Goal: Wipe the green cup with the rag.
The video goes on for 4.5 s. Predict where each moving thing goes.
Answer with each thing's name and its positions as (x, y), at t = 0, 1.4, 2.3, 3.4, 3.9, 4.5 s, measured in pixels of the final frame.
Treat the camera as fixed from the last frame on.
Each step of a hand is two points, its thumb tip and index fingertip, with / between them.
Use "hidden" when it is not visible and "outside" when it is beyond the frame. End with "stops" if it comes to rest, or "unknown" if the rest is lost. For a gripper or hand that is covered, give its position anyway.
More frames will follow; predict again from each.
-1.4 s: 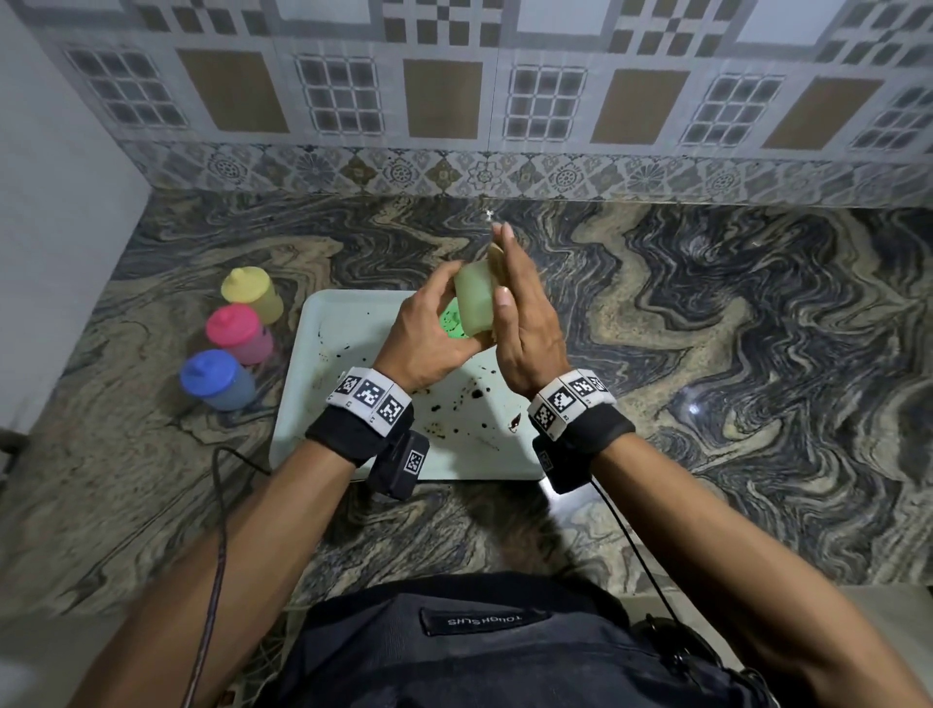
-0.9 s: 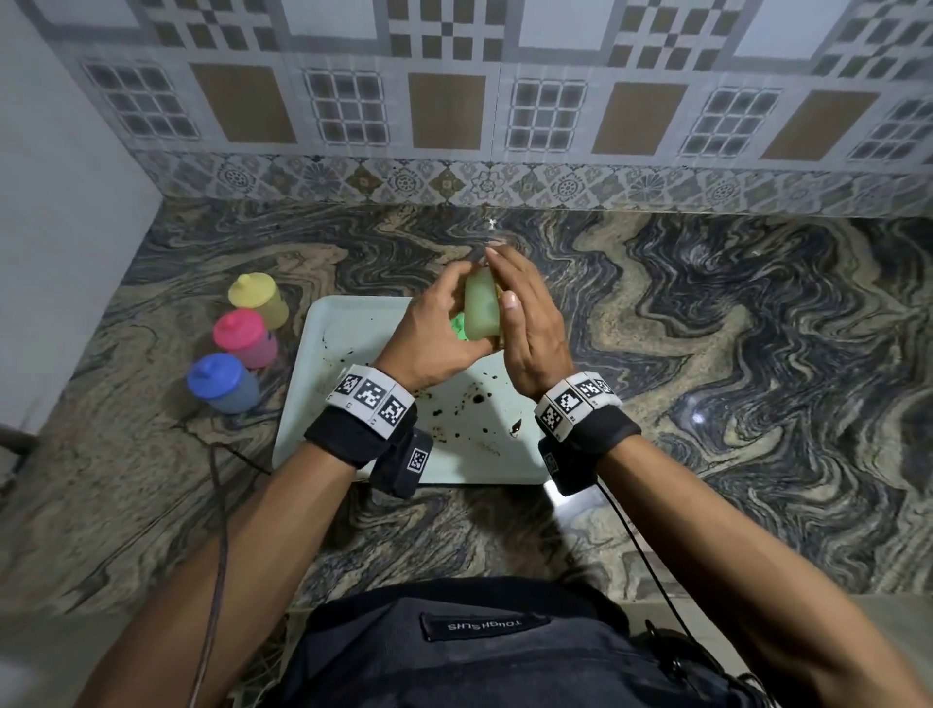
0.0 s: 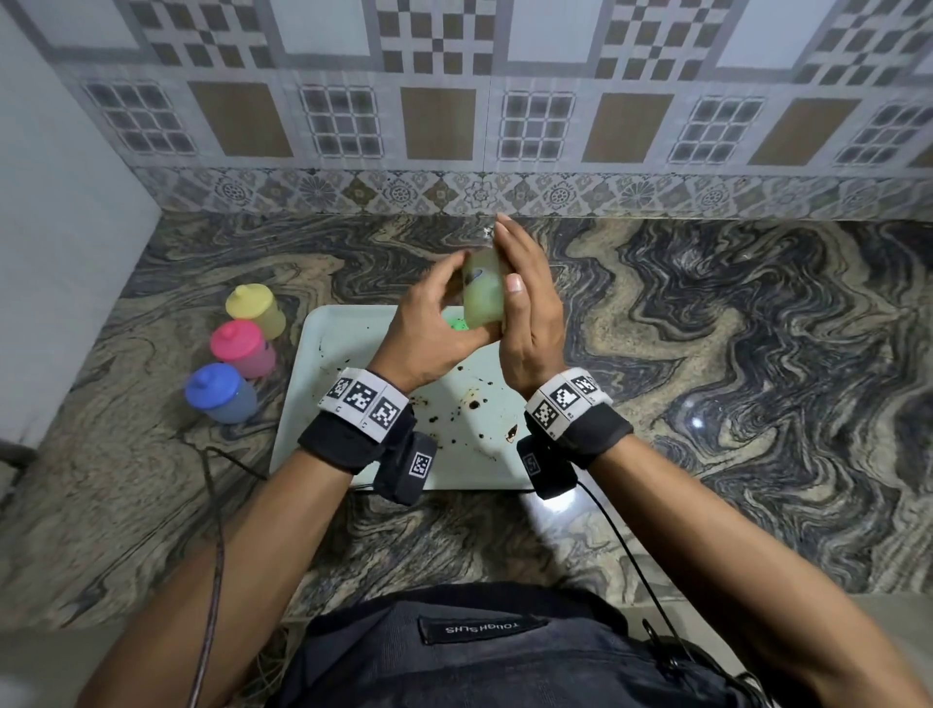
translucent green cup: (483, 288) (493, 271) (459, 267) (472, 248) (468, 239) (453, 222)
tan rag: hidden (512, 235) (478, 252) (505, 237) (501, 231) (478, 206)
left hand: (508, 324)/(477, 257) (500, 312)/(471, 236) (477, 307)/(467, 231) (485, 297)/(450, 221) (495, 282)/(459, 202) (481, 265)/(449, 179)
right hand: (514, 278)/(498, 236) (529, 246)/(522, 213) (474, 267)/(479, 209) (513, 229)/(495, 188) (505, 230)/(496, 177) (484, 207)/(477, 156)

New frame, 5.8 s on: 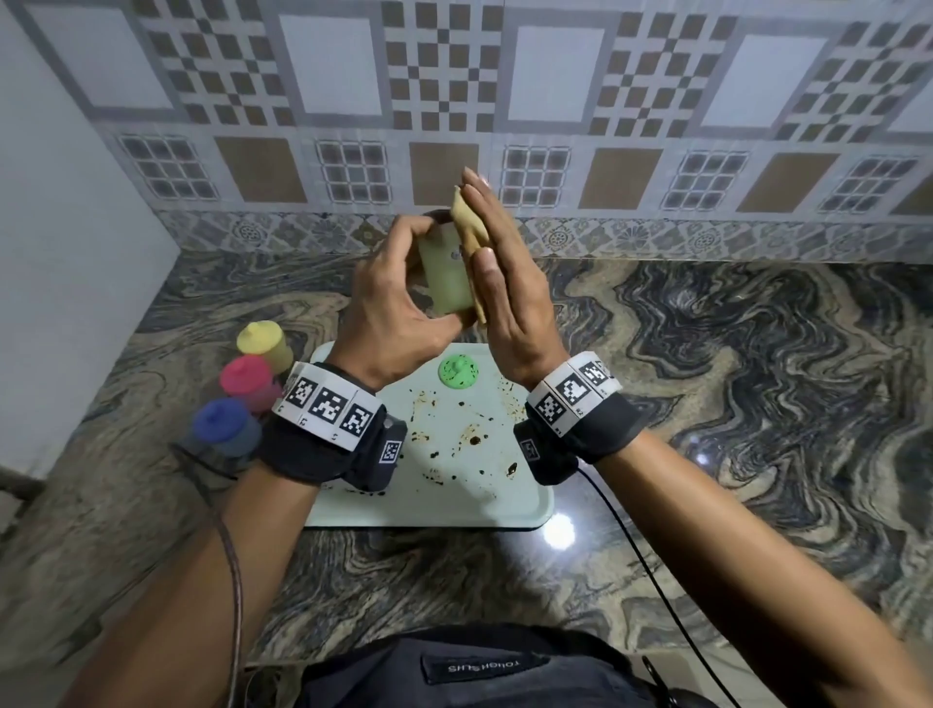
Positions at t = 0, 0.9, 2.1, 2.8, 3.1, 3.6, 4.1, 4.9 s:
translucent green cup: (445, 267) (463, 267) (457, 262) (455, 270) (454, 273) (455, 275) (456, 266) (456, 287)
tan rag: (469, 245) (506, 232) (492, 239) (484, 263) (486, 267) (490, 268) (488, 258) (485, 286)
left hand: (478, 305)/(440, 237) (488, 308)/(442, 233) (469, 276)/(448, 234) (465, 283)/(459, 244) (468, 292)/(442, 253) (466, 299)/(461, 255) (479, 286)/(457, 242) (484, 303)/(453, 259)
right hand: (477, 260)/(465, 208) (516, 236)/(500, 198) (496, 248)/(478, 218) (489, 264)/(468, 232) (495, 273)/(472, 240) (496, 270)/(474, 238) (498, 257)/(476, 231) (492, 283)/(473, 254)

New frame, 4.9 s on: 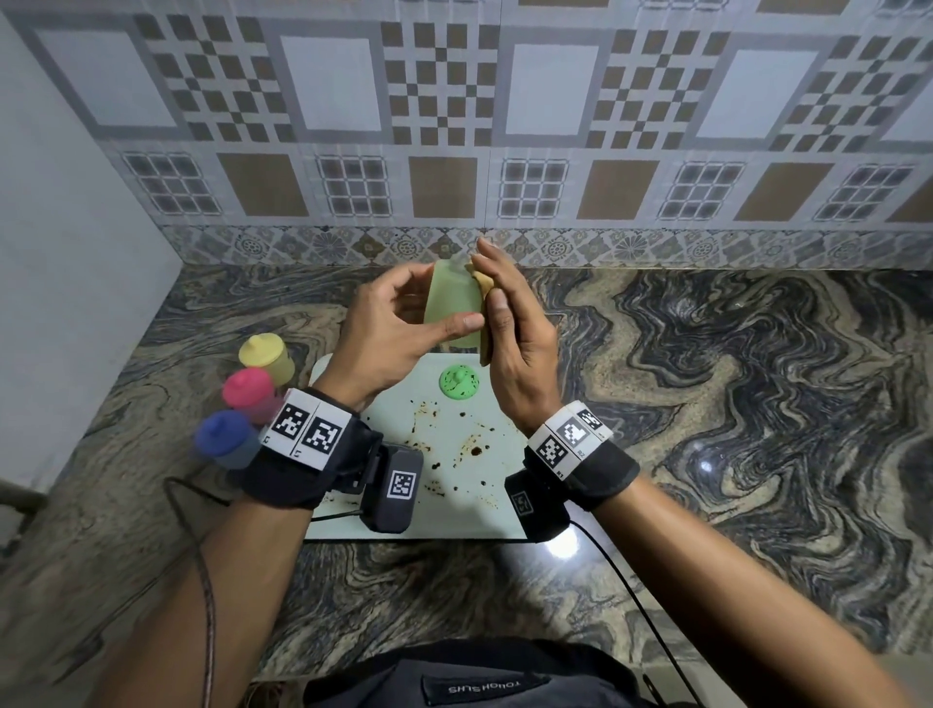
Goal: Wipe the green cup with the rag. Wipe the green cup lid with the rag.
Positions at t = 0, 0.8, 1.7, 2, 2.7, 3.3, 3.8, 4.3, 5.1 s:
translucent green cup: (455, 301) (454, 292) (335, 355) (278, 426) (215, 491) stops
green cup lid: (459, 381) (459, 381) (459, 381) (459, 381) (459, 381) (459, 381) (460, 380) (468, 356) (458, 321)
tan rag: (484, 299) (482, 286) (392, 327) (321, 374) hidden hidden hidden (487, 352) (477, 338)
left hand: (483, 317)/(452, 273) (478, 309)/(453, 256) (347, 368)/(320, 314) (303, 438)/(261, 400) (252, 490)/(192, 499) (306, 411)/(277, 403) (470, 397)/(445, 370) (478, 383)/(467, 349) (462, 343)/(460, 319)
right hand: (491, 297)/(472, 268) (490, 282)/(470, 254) (398, 304)/(378, 278) (316, 347)/(296, 330) (329, 403)/(311, 390) (368, 391)/(354, 377) (508, 368)/(505, 352) (484, 359)/(489, 339) (475, 348)/(479, 315)

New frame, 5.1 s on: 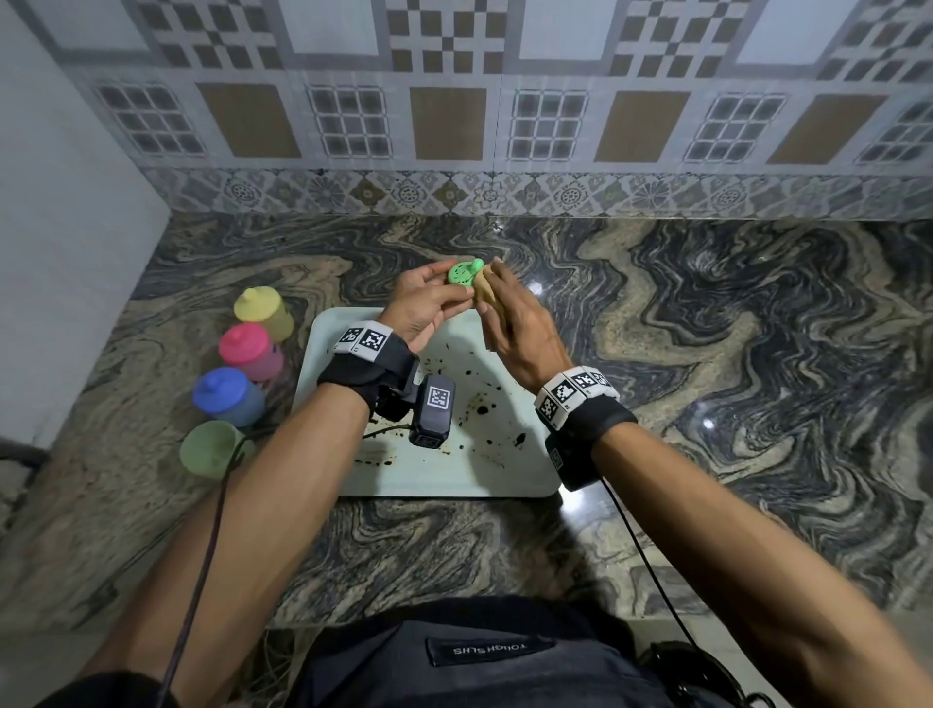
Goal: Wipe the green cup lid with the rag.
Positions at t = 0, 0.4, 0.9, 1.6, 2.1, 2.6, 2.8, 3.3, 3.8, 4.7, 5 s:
green cup lid: (465, 273) (471, 281) (462, 268) (469, 266) (458, 258) (461, 276) (463, 261) (458, 253) (467, 254) (458, 243) (449, 246)
tan rag: (485, 292) (492, 299) (477, 287) (485, 288) (474, 274) (479, 283) (478, 272) (481, 267) (484, 256) (490, 237) (471, 232)
left hand: (469, 297)/(467, 271) (472, 300)/(468, 271) (454, 283)/(450, 264) (465, 273)/(459, 254) (446, 256)/(448, 246) (453, 281)/(462, 252) (453, 266)/(456, 249) (450, 267)/(447, 236) (459, 270)/(458, 241) (443, 254)/(440, 235) (431, 231)/(444, 216)
right hand: (483, 303)/(487, 267) (496, 278)/(482, 278) (483, 282)/(483, 255) (490, 275)/(485, 259) (479, 267)/(487, 225) (486, 267)/(477, 240) (484, 253)/(483, 227) (486, 243)/(477, 221) (491, 252)/(470, 225) (497, 250)/(487, 209) (478, 248)/(464, 209)

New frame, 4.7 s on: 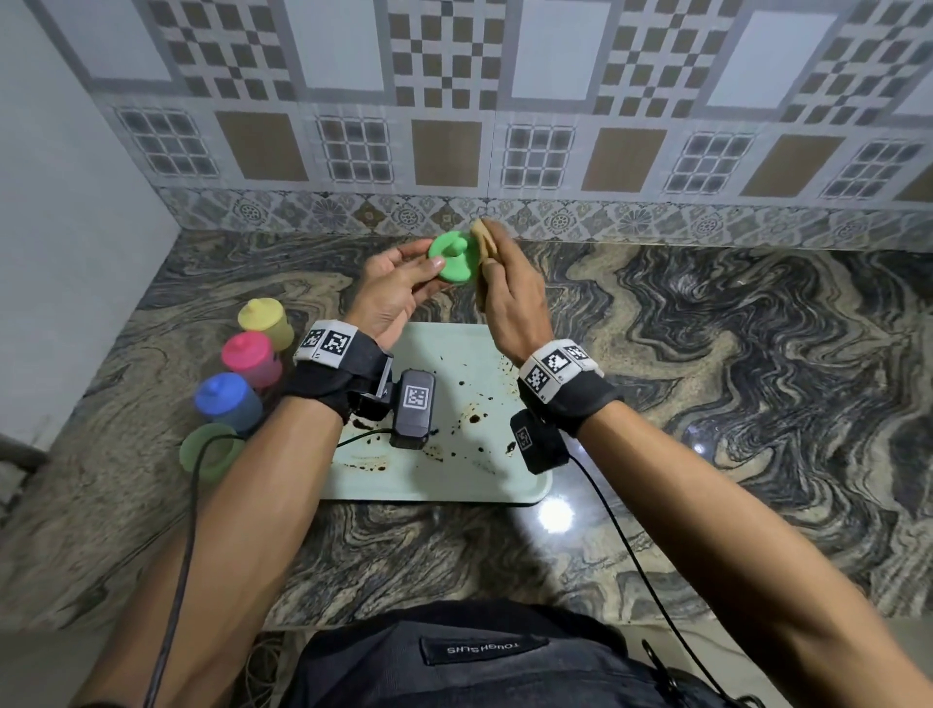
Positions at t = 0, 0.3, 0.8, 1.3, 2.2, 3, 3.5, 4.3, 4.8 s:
green cup lid: (453, 255) (445, 257) (455, 264) (458, 251) (449, 258) (447, 262) (437, 266) (439, 271) (436, 274)
tan rag: (483, 251) (466, 245) (471, 251) (472, 247) (502, 231) (473, 221) (462, 233) (452, 227) (457, 247)
left hand: (439, 266)/(437, 250) (428, 244)/(440, 231) (445, 278)/(449, 246) (441, 253)/(451, 235) (430, 265)/(433, 246) (428, 271)/(434, 244) (420, 271)/(426, 243) (429, 276)/(442, 250) (419, 276)/(433, 251)
right hand: (489, 263)/(481, 226) (471, 260)/(460, 225) (480, 262)/(463, 229) (482, 257)/(464, 224) (512, 238)/(498, 207) (478, 230)/(461, 202) (461, 243)/(451, 214) (461, 243)/(455, 206) (468, 250)/(455, 219)

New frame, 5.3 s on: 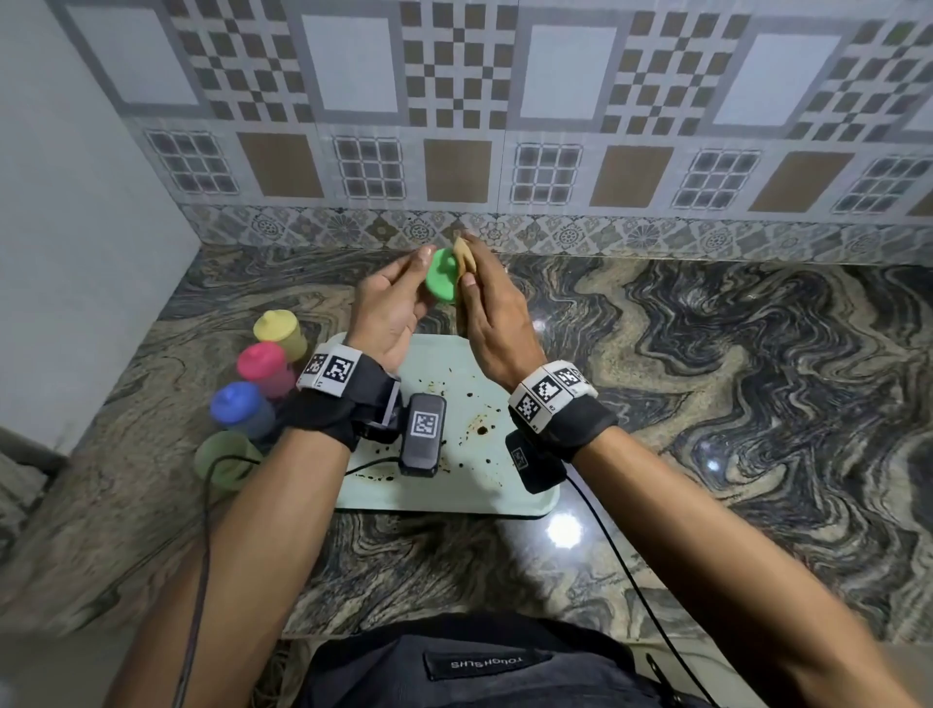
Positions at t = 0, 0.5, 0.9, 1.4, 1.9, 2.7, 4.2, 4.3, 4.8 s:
green cup lid: (442, 274) (445, 287) (464, 311) (454, 288) (457, 282) (452, 290) (434, 289) (437, 288) (449, 281)
tan rag: (464, 263) (489, 250) (477, 246) (474, 248) (468, 259) hidden (498, 298) (494, 299) (463, 266)
left hand: (429, 260)/(437, 250) (422, 286)/(430, 265) (444, 304)/(455, 284) (448, 285)/(437, 263) (453, 276)/(450, 254) (445, 286)/(449, 264) (419, 286)/(417, 275) (424, 286)/(421, 273) (444, 298)/(437, 271)
right hand: (466, 274)/(465, 238) (490, 256)/(486, 222) (488, 249)/(474, 224) (481, 258)/(476, 225) (473, 257)/(462, 238) (470, 286)/(460, 255) (501, 263)/(491, 270) (492, 264)/(482, 267) (463, 267)/(458, 246)

